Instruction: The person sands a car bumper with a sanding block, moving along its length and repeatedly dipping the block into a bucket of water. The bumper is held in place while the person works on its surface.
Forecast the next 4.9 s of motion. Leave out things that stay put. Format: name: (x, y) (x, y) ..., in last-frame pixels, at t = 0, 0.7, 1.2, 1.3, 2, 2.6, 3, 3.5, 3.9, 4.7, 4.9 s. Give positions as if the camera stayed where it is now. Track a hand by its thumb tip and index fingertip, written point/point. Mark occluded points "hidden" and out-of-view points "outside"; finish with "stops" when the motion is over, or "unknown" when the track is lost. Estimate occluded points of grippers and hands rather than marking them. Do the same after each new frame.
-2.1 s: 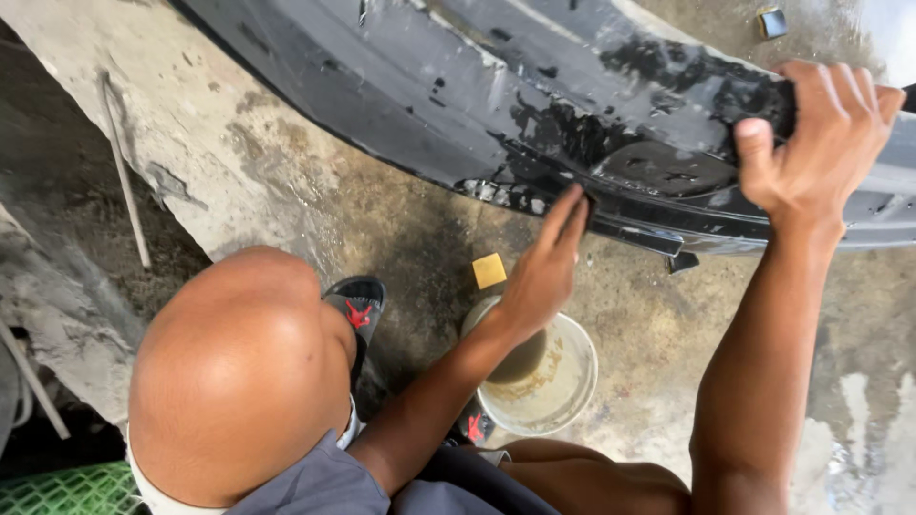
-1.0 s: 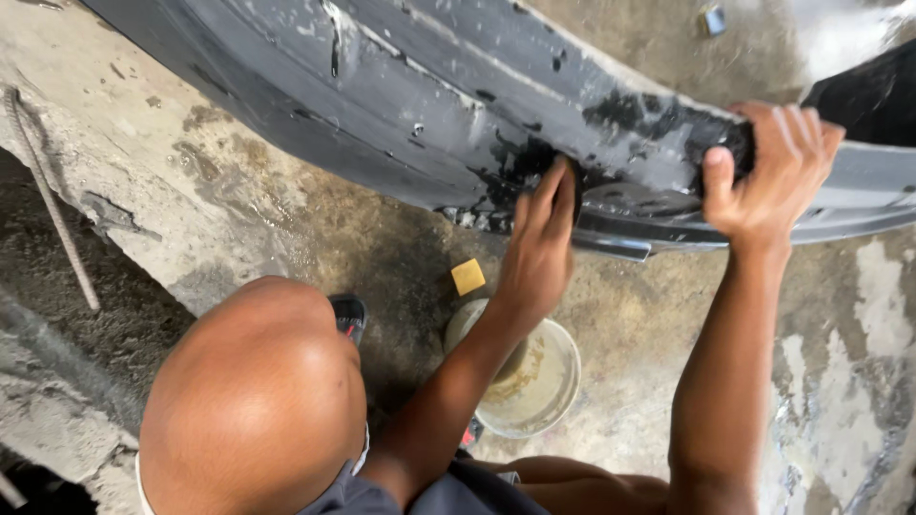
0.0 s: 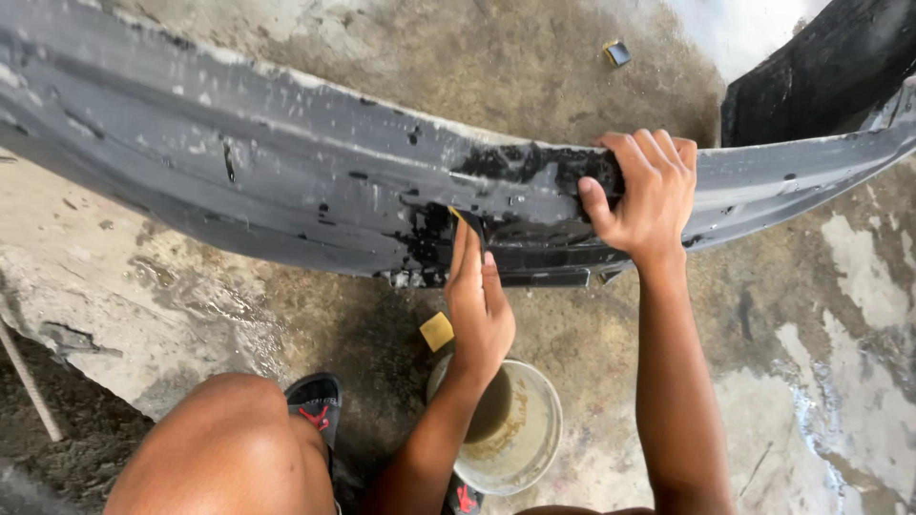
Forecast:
black sandpaper piece: (474, 227) (471, 226) (484, 213) (487, 217) (482, 216) (477, 204) (465, 200) (457, 208) (440, 190) (432, 195) (431, 192)
left hand: (480, 246)/(466, 210) (477, 240)/(469, 203) (479, 227)/(474, 189) (482, 239)/(475, 193) (486, 250)/(468, 190) (464, 246)/(466, 212) (452, 243)/(454, 197) (444, 236)/(446, 200) (435, 230)/(436, 194) (426, 223)/(428, 180) (421, 232)/(428, 189)
right hand: (576, 174)/(604, 150) (591, 174)/(611, 152) (600, 172)/(624, 159) (601, 167)/(626, 157) (603, 171)/(629, 163) (590, 177)/(618, 168) (588, 170)/(616, 161) (573, 165)/(604, 161) (554, 144)/(578, 137) (545, 147)/(568, 142) (546, 143)/(565, 134)

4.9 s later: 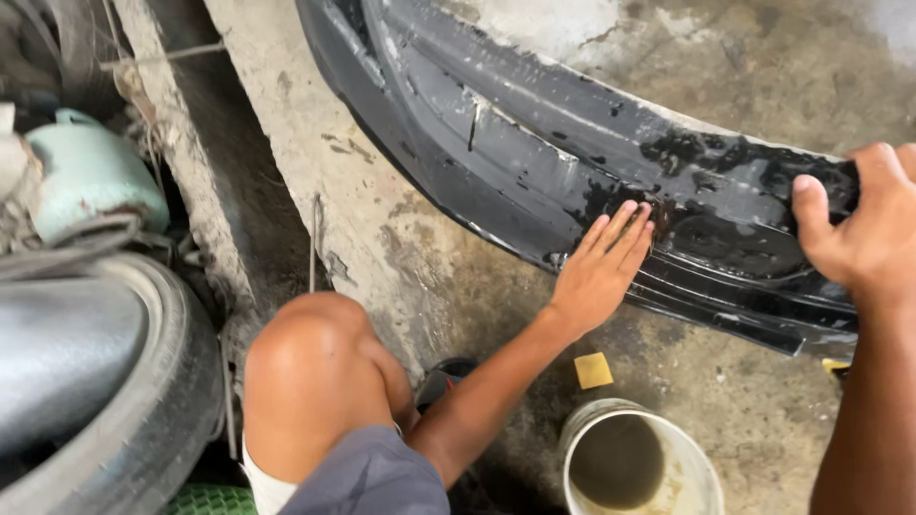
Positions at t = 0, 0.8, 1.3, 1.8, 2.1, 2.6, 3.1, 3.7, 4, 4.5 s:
black sandpaper piece: (647, 229) (638, 232) (632, 244) (624, 257) (651, 269) (740, 312) (733, 358) (776, 400) (798, 422) (836, 458)
left hand: (624, 266)/(644, 226) (613, 244)/(633, 205) (621, 220)/(638, 194) (612, 274)/(616, 256) (634, 253)/(635, 244) (750, 322)/(778, 287) (733, 328)/(743, 292) (798, 321)/(736, 244) (792, 316)/(753, 242) (759, 323)/(775, 282)
right hand: (810, 200)/(845, 194) (804, 206)/(861, 212) (825, 211)/(869, 197) (858, 214)/(899, 198) (894, 225)/outside outside (779, 358)/(815, 332) (682, 465)/(675, 469) (687, 411)/(682, 404) (814, 472)/(808, 453)

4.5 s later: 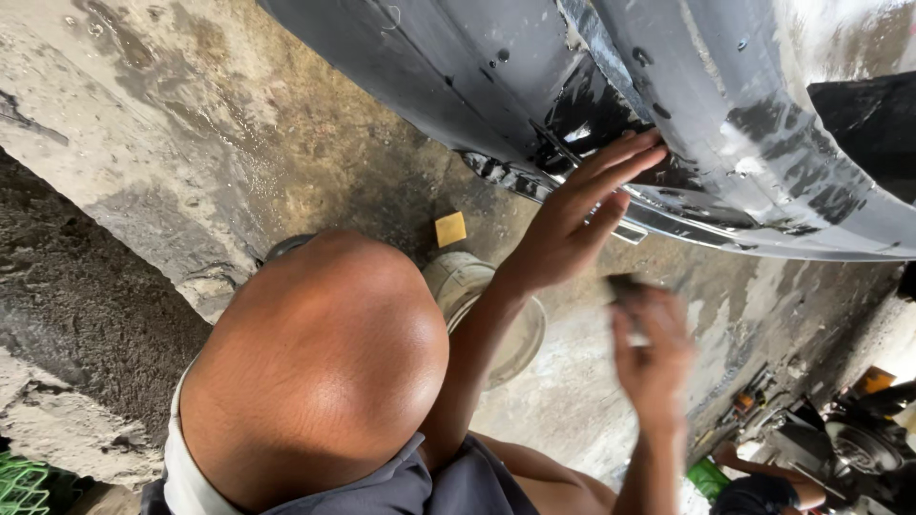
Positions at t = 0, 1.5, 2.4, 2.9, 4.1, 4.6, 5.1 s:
black sandpaper piece: (627, 293) (676, 160) (659, 170) (648, 152) (685, 333) (661, 334) (751, 276)
left hand: (628, 198)/(656, 157) (579, 171)/(603, 96) (571, 148)/(583, 81) (575, 156)/(588, 88) (634, 219)/(642, 159) (615, 210)/(616, 171) (741, 262)/(762, 246)
right hand: (609, 302)/(610, 291) (664, 193)/(663, 165) (693, 186)/(634, 148) (640, 194)/(657, 150) (684, 335)/(692, 328) (660, 330)/(678, 318) (722, 262)/(778, 256)

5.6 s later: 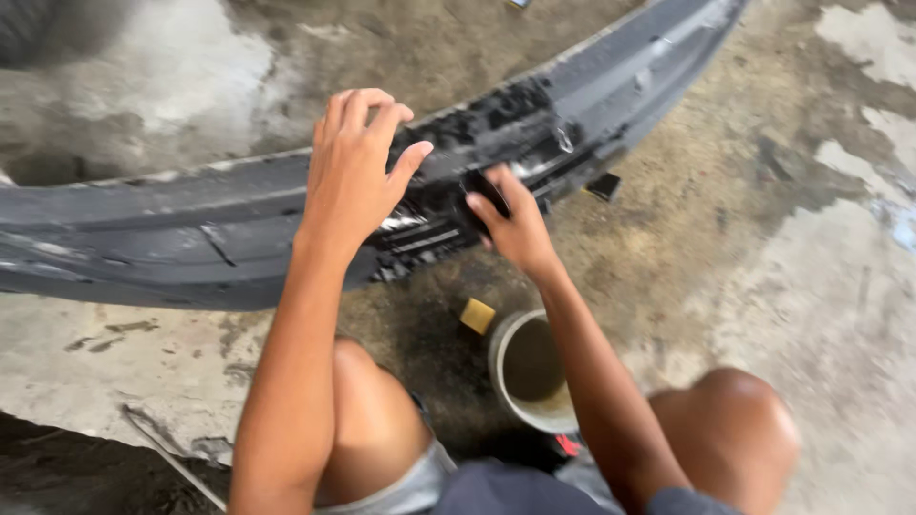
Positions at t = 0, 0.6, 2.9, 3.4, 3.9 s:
black sandpaper piece: (484, 195) (526, 297) (455, 229) stops
left hand: (430, 152)/(409, 125) (423, 166)/(390, 141) (435, 164)/(397, 144) unknown
right hand: (471, 202)/(478, 202) (501, 297)/(508, 308) (432, 228)/(465, 237) stops

